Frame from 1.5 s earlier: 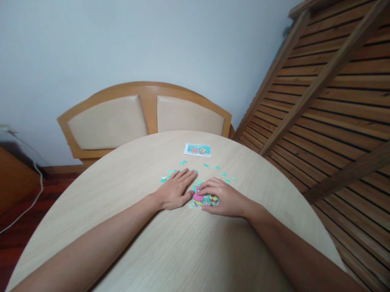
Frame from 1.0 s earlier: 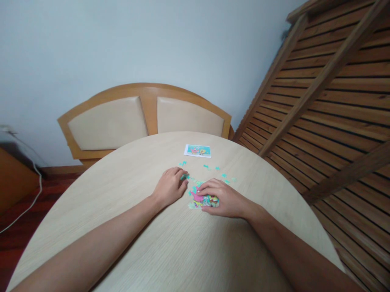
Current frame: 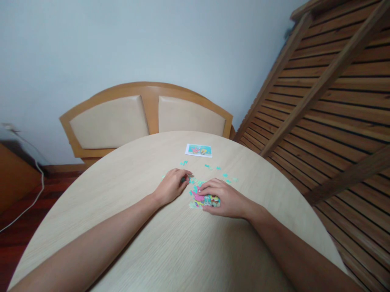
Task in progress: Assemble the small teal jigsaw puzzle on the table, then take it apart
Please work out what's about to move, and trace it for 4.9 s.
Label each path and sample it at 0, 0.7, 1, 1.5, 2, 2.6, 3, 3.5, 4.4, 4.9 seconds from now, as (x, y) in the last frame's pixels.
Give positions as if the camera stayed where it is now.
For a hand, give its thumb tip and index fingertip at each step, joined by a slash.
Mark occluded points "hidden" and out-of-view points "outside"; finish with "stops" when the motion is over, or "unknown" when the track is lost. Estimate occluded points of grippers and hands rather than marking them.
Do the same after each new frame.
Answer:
partly assembled cartoon jigsaw puzzle: (205, 197) (205, 197) (205, 197) (208, 196) (208, 198) (208, 198) (208, 200) (207, 199) (210, 206) (210, 206)
left hand: (188, 181)/(192, 176) (190, 183)/(193, 181) (196, 187)/(198, 183) (205, 221)/(216, 205) (203, 227)/(217, 214) (204, 228)/(217, 215) (203, 229)/(216, 216) (205, 229)/(217, 218) (180, 179)/(183, 176) (168, 170)/(169, 169)
right hand: (203, 209)/(198, 197) (204, 205)/(199, 190) (203, 191)/(200, 186) (215, 182)/(213, 181) (216, 187)/(213, 186) (216, 189)/(214, 188) (234, 176)/(231, 176) (235, 176)/(232, 176) (217, 181)/(213, 177) (220, 179)/(216, 175)

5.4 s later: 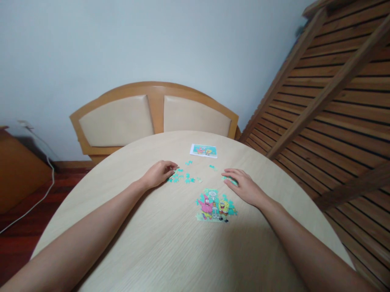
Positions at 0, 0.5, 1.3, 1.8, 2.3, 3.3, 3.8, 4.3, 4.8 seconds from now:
partly assembled cartoon jigsaw puzzle: (215, 207) (215, 207) (215, 207) (215, 207) (215, 207) (215, 207) (215, 207) (214, 204) (206, 188)
left hand: (175, 172)/(178, 169) (169, 175)/(168, 175) (170, 172)/(168, 175) (181, 178)/(183, 168) (191, 193)/(194, 175) (192, 193)/(200, 184) (190, 189)/(198, 183) (198, 217)/(215, 211) (199, 201)/(207, 194)
right hand: (225, 180)/(222, 176) (226, 180)/(221, 176) (226, 180)/(221, 175) (226, 180)/(222, 175) (226, 179)/(220, 174) (237, 177)/(233, 176) (234, 177)/(228, 177) (239, 181)/(239, 183) (230, 196)/(240, 202)

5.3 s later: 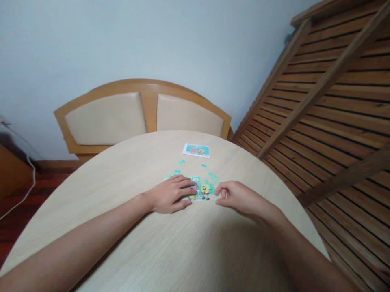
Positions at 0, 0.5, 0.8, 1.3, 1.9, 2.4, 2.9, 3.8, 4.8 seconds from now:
partly assembled cartoon jigsaw puzzle: (197, 189) (198, 190) (198, 190) (198, 190) (199, 193) (200, 202) (201, 210) stops
teal puzzle piece: hidden hidden hidden hidden hidden hidden hidden (169, 185) (182, 185)
left hand: (191, 204)/(199, 196) (192, 206)/(199, 197) (191, 206)/(199, 197) (191, 206)/(199, 197) (190, 207)/(200, 199) (190, 211)/(199, 208) (184, 189)/(187, 189) (172, 180)/(170, 177) (182, 184)/(179, 186)
right hand: (217, 202)/(216, 198) (213, 202)/(214, 199) (212, 203)/(212, 198) (213, 202)/(211, 202) (223, 180)/(222, 180) (219, 180)/(219, 180) (216, 181)/(214, 180) (211, 189)/(209, 185) (206, 191)/(204, 189)

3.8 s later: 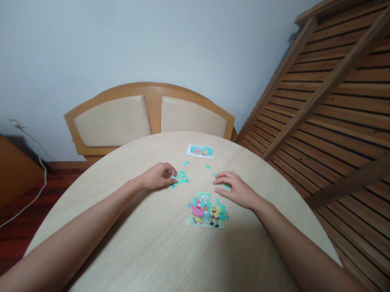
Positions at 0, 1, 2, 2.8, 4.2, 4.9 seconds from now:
teal puzzle piece: (174, 186) (187, 186) (213, 187) (210, 196) hidden hidden
left hand: (177, 181)/(175, 177) (186, 185)/(184, 187) (203, 235)/(215, 229) (202, 236)/(216, 228) (204, 237)/(217, 221) (169, 174)/(168, 173)
right hand: (216, 190)/(214, 186) (211, 192)/(209, 190) (212, 186)/(210, 185) (209, 196)/(214, 198) (221, 182)/(218, 184) (229, 179)/(226, 178)

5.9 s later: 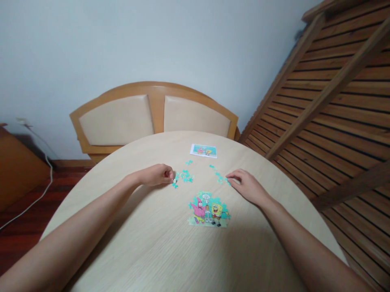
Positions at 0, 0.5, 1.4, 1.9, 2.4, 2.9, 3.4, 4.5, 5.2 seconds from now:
partly assembled cartoon jigsaw puzzle: (208, 210) (208, 210) (208, 210) (208, 210) (208, 210) (208, 210) (208, 210) (204, 208) (201, 206)
white and teal puzzle piece: (175, 179) (174, 171) hidden hidden (173, 175) stops
left hand: (173, 181)/(171, 182) (173, 174)/(172, 175) (178, 181)/(178, 175) (187, 175)/(182, 170) (232, 257)/(230, 222) (229, 252)/(229, 222) unknown
right hand: (228, 179)/(226, 179) (228, 179)/(226, 179) (229, 177)/(224, 175) (222, 181)/(219, 180) (221, 185)/(216, 184) (218, 189)/(218, 186) (213, 193)/(213, 193) (208, 195)/(210, 195) (193, 186)/(189, 184)

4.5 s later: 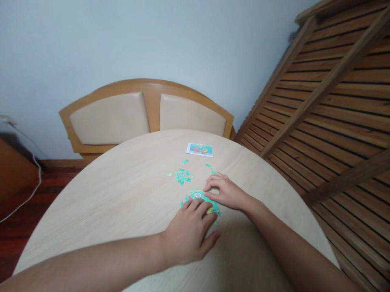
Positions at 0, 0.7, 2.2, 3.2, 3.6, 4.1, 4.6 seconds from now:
teal puzzle piece: (188, 179) (187, 181) (197, 176) (197, 176) (197, 176) (196, 180) hidden
left hand: (221, 236)/(219, 219) (217, 233)/(213, 223) (177, 174)/(176, 174) (181, 176)/(182, 175) (188, 180)/(193, 177) (188, 184)/(196, 181) (193, 206)/(204, 203)
right hand: (204, 194)/(206, 194) (189, 185)/(185, 183) (209, 178)/(206, 178) (207, 180)/(204, 178) (204, 181)/(198, 176) (202, 182)/(197, 178) (207, 181)/(204, 182)

